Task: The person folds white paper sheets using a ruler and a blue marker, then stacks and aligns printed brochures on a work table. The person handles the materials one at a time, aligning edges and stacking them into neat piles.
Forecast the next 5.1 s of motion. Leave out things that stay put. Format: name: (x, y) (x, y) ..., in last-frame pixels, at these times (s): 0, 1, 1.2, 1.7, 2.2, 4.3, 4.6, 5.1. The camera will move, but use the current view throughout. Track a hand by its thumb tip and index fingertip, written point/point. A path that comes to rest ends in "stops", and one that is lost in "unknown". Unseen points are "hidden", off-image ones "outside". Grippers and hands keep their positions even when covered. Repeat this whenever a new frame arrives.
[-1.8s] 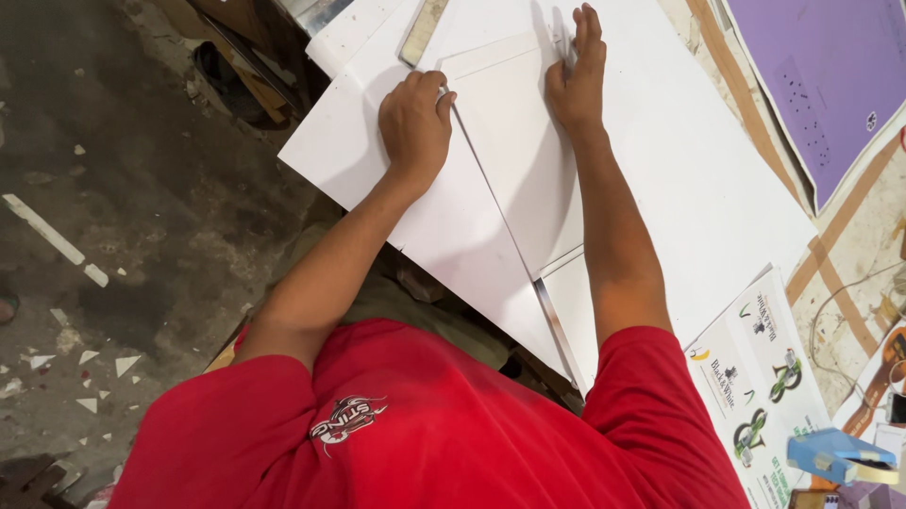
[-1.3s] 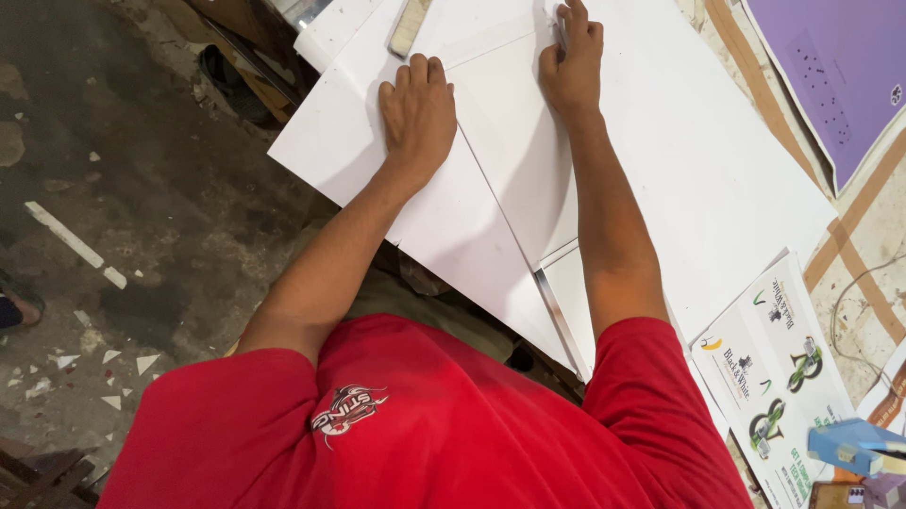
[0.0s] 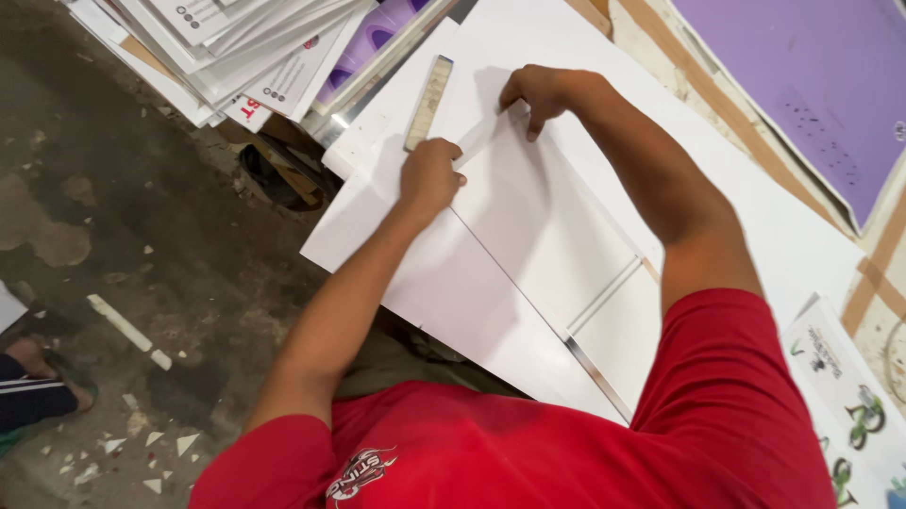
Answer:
white-backed printed Walcast brochure cover: (602, 297) (613, 302) (608, 302) (610, 305) (610, 301) hidden (545, 242) (545, 242)
flat ruler with blue tip: (429, 103) (429, 103) (429, 103) (429, 103) (429, 76) (367, 133) (398, 137) (486, 188)
left hand: (462, 178)/(457, 161) (454, 226)/(459, 205) (449, 224)/(456, 194) (440, 227)/(449, 203) (438, 78)/(416, 40) (372, 148)/(366, 129) (402, 160)/(402, 143) (492, 197)/(488, 188)
right hand: (533, 140)/(500, 108) (495, 149)/(519, 144) (522, 118)/(534, 115) (557, 88)/(583, 80) (539, 152)/(572, 135) unknown

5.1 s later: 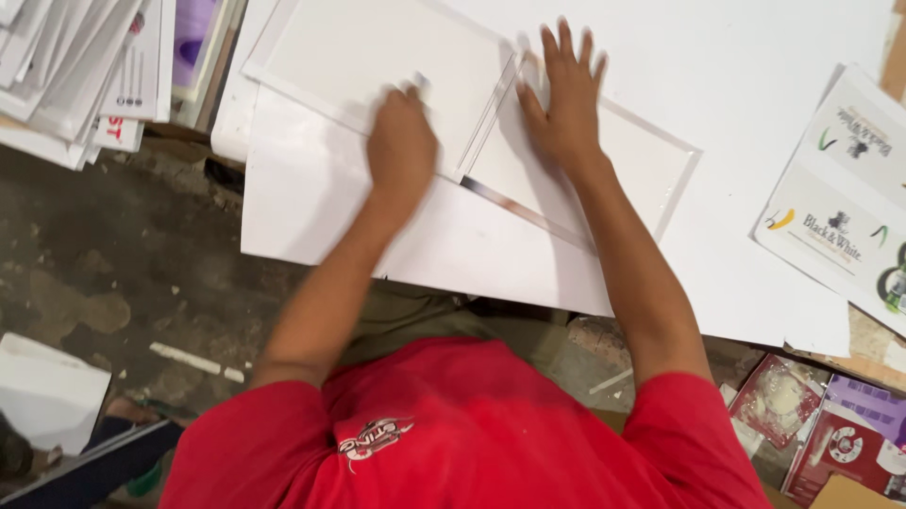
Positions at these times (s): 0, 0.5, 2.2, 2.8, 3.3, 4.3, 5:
flat ruler with blue tip: (413, 93) (462, 12) hidden (597, 241) (550, 210) (462, 187) (591, 252)
left hand: (418, 100)/(411, 93) (463, 13)/(458, 2) unknown
right hand: (522, 88)/(547, 29) (572, 148)/(600, 110) (593, 278)/(621, 251) (593, 294)/(667, 219) (602, 319)/(658, 226) (599, 315)/(655, 224) (609, 307)/(662, 221)

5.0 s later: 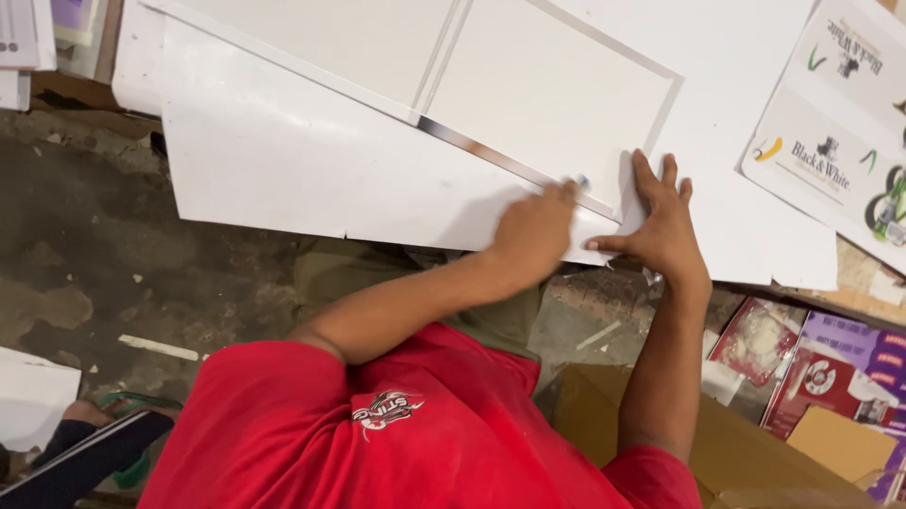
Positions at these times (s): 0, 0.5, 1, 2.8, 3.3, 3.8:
white-backed printed Walcast brochure cover: (446, 57) (446, 57) (446, 57) (446, 57) (449, 42) outside
flat ruler with blue tip: (566, 195) (311, 122) (315, 26) hidden (205, 168) (177, 152)
left hand: (556, 216)/(558, 188) (317, 133)/(294, 106) (313, 47)/(310, 41) unknown
right hand: (587, 252)/(640, 156) (605, 243)/(641, 149) (515, 114)/(553, 57) (513, 113)/(549, 64) (534, 86)/outside (632, 29)/(648, 5)

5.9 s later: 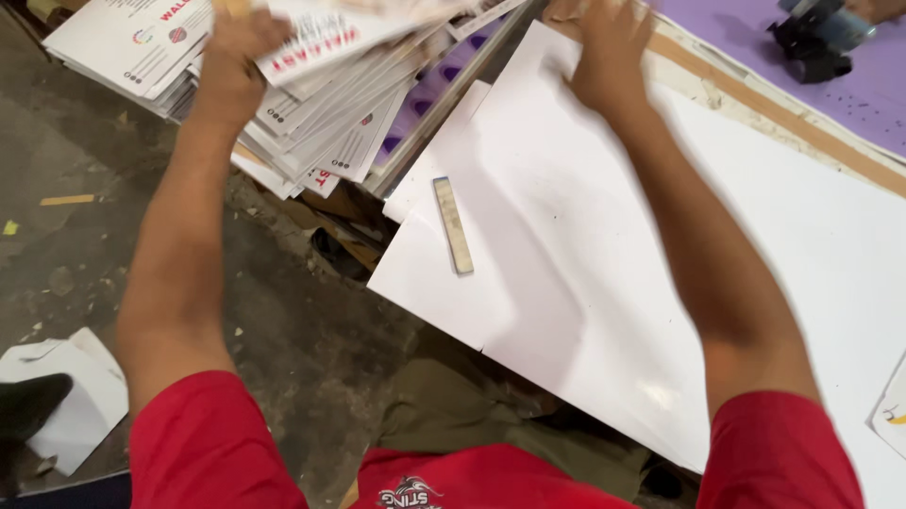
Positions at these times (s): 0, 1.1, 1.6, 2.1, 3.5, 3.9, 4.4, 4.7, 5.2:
white-backed printed Walcast brochure cover: (361, 21) outside outside outside outside outside outside outside hidden
stack of printed Walcast brochures: hidden hidden hidden hidden (373, 34) (373, 34) (373, 34) (399, 4) outside
right hand: (542, 110)/(541, 37) (601, 240)/(606, 221) (593, 240)/(598, 224) (599, 235)/(601, 223) (591, 256)/(595, 243) (588, 278)/(596, 263) (582, 220)/(593, 215) (459, 49)/(470, 69) (427, 6)/(466, 13)

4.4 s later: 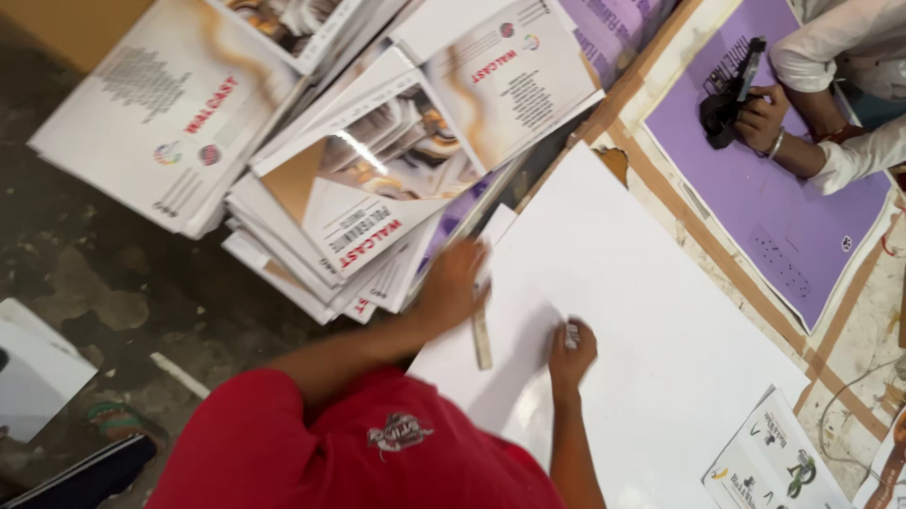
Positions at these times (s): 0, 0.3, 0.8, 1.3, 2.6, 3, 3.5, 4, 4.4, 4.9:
stack of printed Walcast brochures: (439, 134) (447, 135) (448, 120) (426, 103) (555, 185) (650, 352) (657, 384) (627, 382) (605, 377) (604, 370)
left hand: (484, 283)/(477, 243) (394, 117)/(351, 55) (398, 141)/(367, 118) (391, 114)/(354, 93) (494, 215)/(511, 171) (606, 318)/(654, 315) (629, 341)/(662, 345) (605, 350)/(631, 348) (586, 340)/(598, 337) (582, 336)/(592, 337)
right hand: (560, 322)/(568, 317) (492, 180)/(493, 175) (471, 141)/(502, 135) (422, 144)/(493, 151) (537, 226)/(519, 199) (677, 403)/(673, 342) (661, 444)/(657, 457) (630, 408)/(694, 403) (610, 418)/(640, 419) outside

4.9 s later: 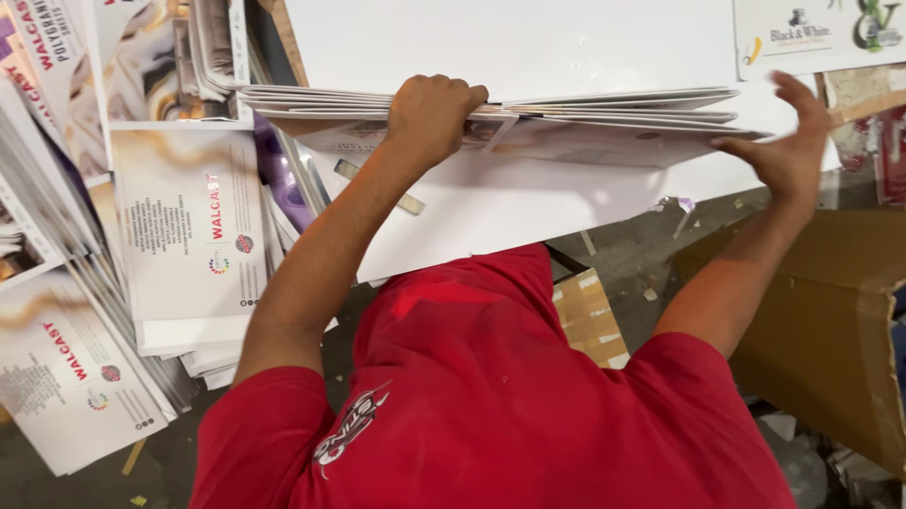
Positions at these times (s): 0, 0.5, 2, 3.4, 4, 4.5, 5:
stack of printed Walcast brochures: (503, 122) (490, 127) (580, 91) (578, 96) (567, 109) (595, 107) (591, 114)
left hand: (458, 120)/(466, 110) (451, 121)/(481, 104) (404, 117)/(347, 66) (430, 104)/(404, 98) (427, 112)/(407, 116) (406, 154)/(394, 136) (407, 157)/(401, 147)
right hand: (708, 146)/(766, 88) (670, 147)/(688, 74) (748, 81)/(794, 28) (753, 49)/(747, 29) (703, 69)/(708, 50) (746, 64)/(755, 53) (741, 75)/(751, 42)

